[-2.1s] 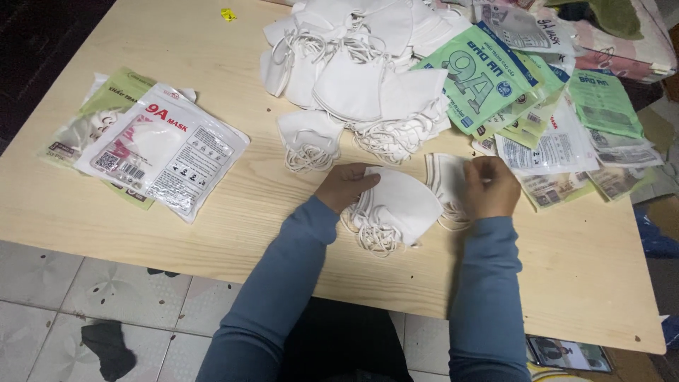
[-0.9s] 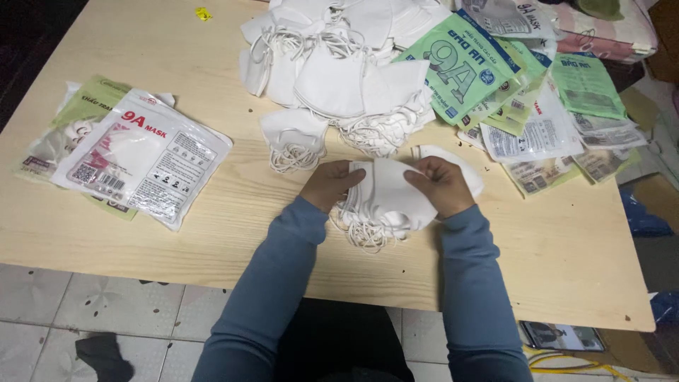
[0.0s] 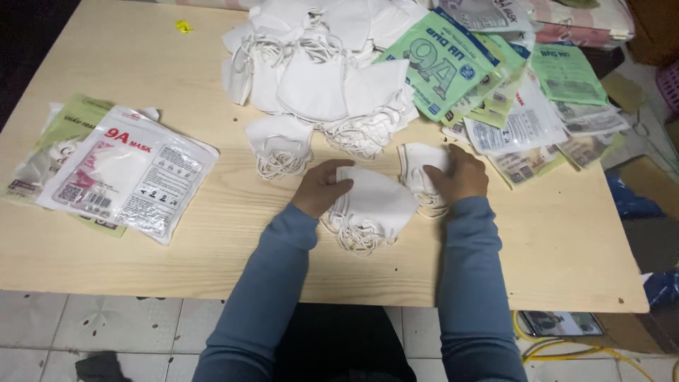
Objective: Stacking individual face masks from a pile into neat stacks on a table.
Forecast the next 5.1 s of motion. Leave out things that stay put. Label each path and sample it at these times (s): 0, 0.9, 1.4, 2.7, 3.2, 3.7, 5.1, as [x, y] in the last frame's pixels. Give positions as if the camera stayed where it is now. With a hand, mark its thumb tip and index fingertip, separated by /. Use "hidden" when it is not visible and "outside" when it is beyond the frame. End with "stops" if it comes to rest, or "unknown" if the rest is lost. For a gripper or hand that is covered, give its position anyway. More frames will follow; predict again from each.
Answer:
white face mask: [429, 168] [384, 194] [376, 199] hidden hidden hidden hidden
white face mask: hidden [443, 165] [427, 170] [410, 179] [376, 194] [379, 197] hidden
white face mask: hidden hidden hidden hidden [440, 167] [425, 169] [385, 187]
left hand: [348, 182]/[349, 163] [350, 169]/[352, 175] [353, 177]/[354, 175] [348, 171]/[351, 171] [349, 170]/[352, 174] [352, 172]/[353, 175] [352, 166]/[355, 161]
right hand: [427, 168]/[452, 146] [393, 176]/[398, 172] [426, 168]/[449, 144] [421, 158]/[425, 150] [387, 175]/[390, 172] [425, 170]/[449, 149] [396, 167]/[401, 162]

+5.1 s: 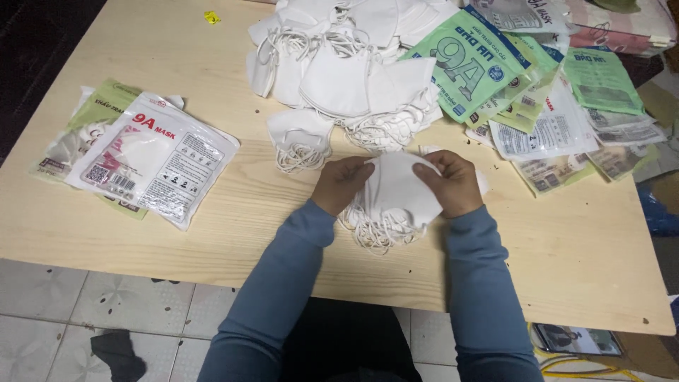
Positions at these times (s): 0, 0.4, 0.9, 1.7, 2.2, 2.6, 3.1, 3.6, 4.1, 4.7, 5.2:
white face mask: [404, 188] [395, 192] [381, 172] [394, 194] hidden hidden hidden hidden hidden hidden hidden
white face mask: hidden [464, 172] [448, 172] [464, 154] [399, 189] [394, 189] [424, 173] [392, 190] [385, 172] [403, 195] hidden
white face mask: hidden hidden hidden hidden [463, 169] [463, 169] [463, 169] [463, 169] [446, 172] [469, 147] [396, 189]
left hand: [372, 165]/[375, 160] [378, 169]/[379, 160] [346, 145]/[349, 139] [367, 172]/[367, 169] [367, 158]/[371, 161] [363, 158]/[372, 158] [364, 164]/[369, 162] [374, 169]/[377, 163] [352, 156]/[358, 149] [373, 182]/[385, 167] [379, 174]/[374, 180]
right hand: [416, 168]/[423, 163] [404, 174]/[410, 169] [449, 175]/[472, 156] [492, 147]/[503, 142] [416, 173]/[419, 166] [410, 170]/[418, 167] [447, 154]/[453, 152] [407, 171]/[413, 168] [448, 176]/[469, 156] [488, 145]/[498, 140] [413, 168]/[413, 156]

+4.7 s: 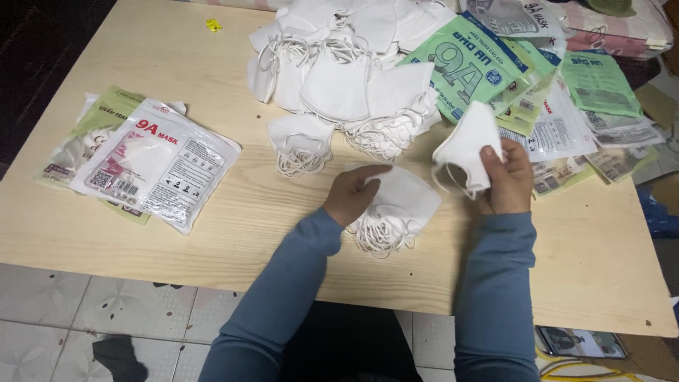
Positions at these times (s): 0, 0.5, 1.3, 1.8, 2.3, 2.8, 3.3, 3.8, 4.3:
stack of white face masks: [389, 215] [389, 215] [369, 220] [379, 212] [445, 183] [446, 186] [452, 184] stops
white face mask: [468, 149] [397, 191] [320, 139] [323, 143] [376, 182] [379, 185] [371, 181] hidden hidden
white face mask: hidden hidden hidden hidden hidden hidden [449, 182] [396, 198] [387, 200]
left hand: [374, 185]/[386, 169] [379, 177]/[375, 182] [289, 130]/[299, 119] [292, 130]/[304, 116] [356, 157]/[361, 155] [364, 161]/[370, 160] [355, 161]/[359, 161] [371, 167]/[381, 171] [371, 167]/[381, 172]
right hand: [487, 147]/[497, 142] [413, 170]/[413, 159] [369, 218]/[376, 182] [380, 210]/[390, 176] [451, 184]/[469, 158] [446, 180]/[469, 151] [463, 161]/[473, 148] [406, 173]/[415, 164] [394, 173]/[398, 167]

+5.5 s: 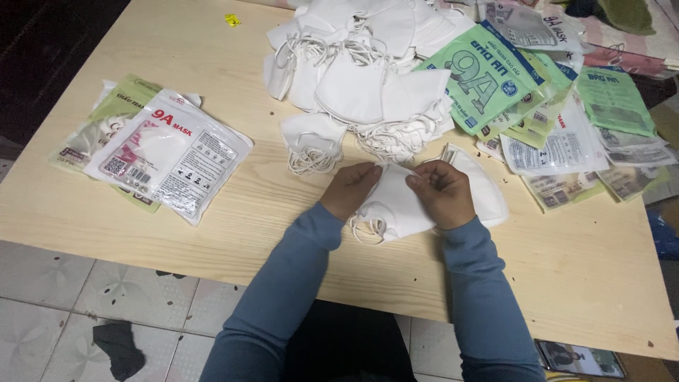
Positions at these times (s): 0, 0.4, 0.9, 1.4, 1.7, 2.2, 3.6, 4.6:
white face mask: [401, 202] [399, 200] [396, 201] [399, 207] [398, 207] [394, 216] stops
left hand: [379, 167]/[389, 173] [380, 171]/[387, 173] [379, 171]/[387, 169] [383, 172]/[394, 175] [384, 171]/[394, 177] [383, 178]/[389, 186] [383, 172]/[389, 183] [388, 181]/[397, 191]
right hand: [411, 179]/[415, 174] [408, 177]/[415, 170] [400, 181]/[410, 174] [394, 184]/[402, 169] [397, 183]/[402, 168] [397, 182]/[394, 180] [388, 184]/[393, 186] [389, 187]/[393, 179]

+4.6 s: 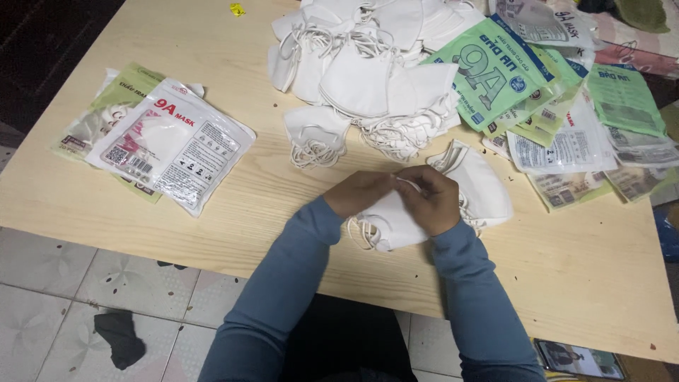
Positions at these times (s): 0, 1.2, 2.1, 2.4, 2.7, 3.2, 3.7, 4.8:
white face mask: [396, 215] [400, 181] hidden hidden hidden hidden hidden hidden
white face mask: [482, 185] [466, 186] [403, 185] [400, 182] [399, 182] [391, 179] hidden hidden
white face mask: hidden hidden [458, 178] [466, 178] [467, 179] [446, 192] [405, 198] [395, 181]
left hand: [393, 175]/[401, 186] [382, 163]/[381, 159] [385, 160]/[389, 164] [376, 155]/[382, 154] [376, 155]/[381, 153] [378, 160]/[372, 156] [390, 167]/[396, 164] [378, 158]/[378, 153]
right hand: [393, 182]/[398, 174] [478, 161]/[491, 153] [462, 151]/[464, 151] [469, 171]/[490, 162] [471, 173]/[488, 158] [458, 164]/[469, 157] [410, 175]/[418, 167] [487, 167]/[494, 160]

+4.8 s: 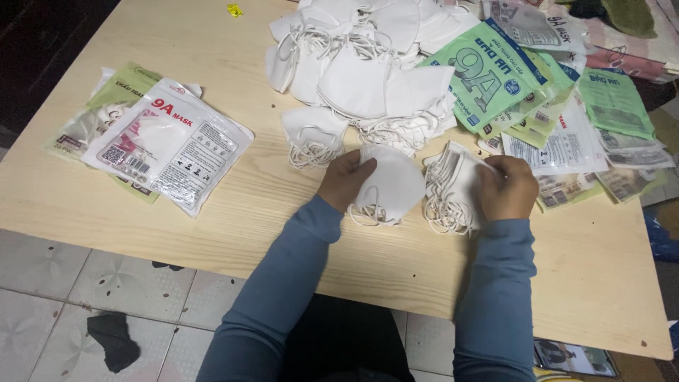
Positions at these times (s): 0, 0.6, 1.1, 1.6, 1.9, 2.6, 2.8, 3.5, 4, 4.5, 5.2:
white face mask: [470, 180] [408, 202] [403, 201] [410, 207] [403, 206] [399, 185] [400, 186] hidden hidden hidden hidden
white face mask: hidden [481, 182] [481, 182] [481, 182] [481, 182] [466, 178] [466, 178] [407, 199] [401, 190] [391, 188] [389, 185]
white face mask: hidden hidden hidden hidden hidden hidden hidden [471, 180] [471, 180] [468, 179] [434, 195]
left hand: [376, 160]/[376, 155] [392, 168]/[394, 168] [392, 171]/[398, 171] [392, 171]/[394, 173] [390, 173]/[395, 173] [372, 166]/[386, 154] [382, 175]/[390, 157] [396, 175]/[393, 170] [382, 166]/[377, 168] [376, 168]/[370, 166] [380, 166]/[382, 173]
right hand: [483, 169]/[489, 162] [419, 176]/[430, 167] [406, 176]/[417, 169] [415, 178]/[425, 172] [406, 178]/[416, 172] [468, 180]/[487, 167] [469, 181]/[484, 166] [401, 185]/[412, 170] [476, 163]/[481, 158] [467, 181]/[492, 164] [443, 175]/[454, 163]

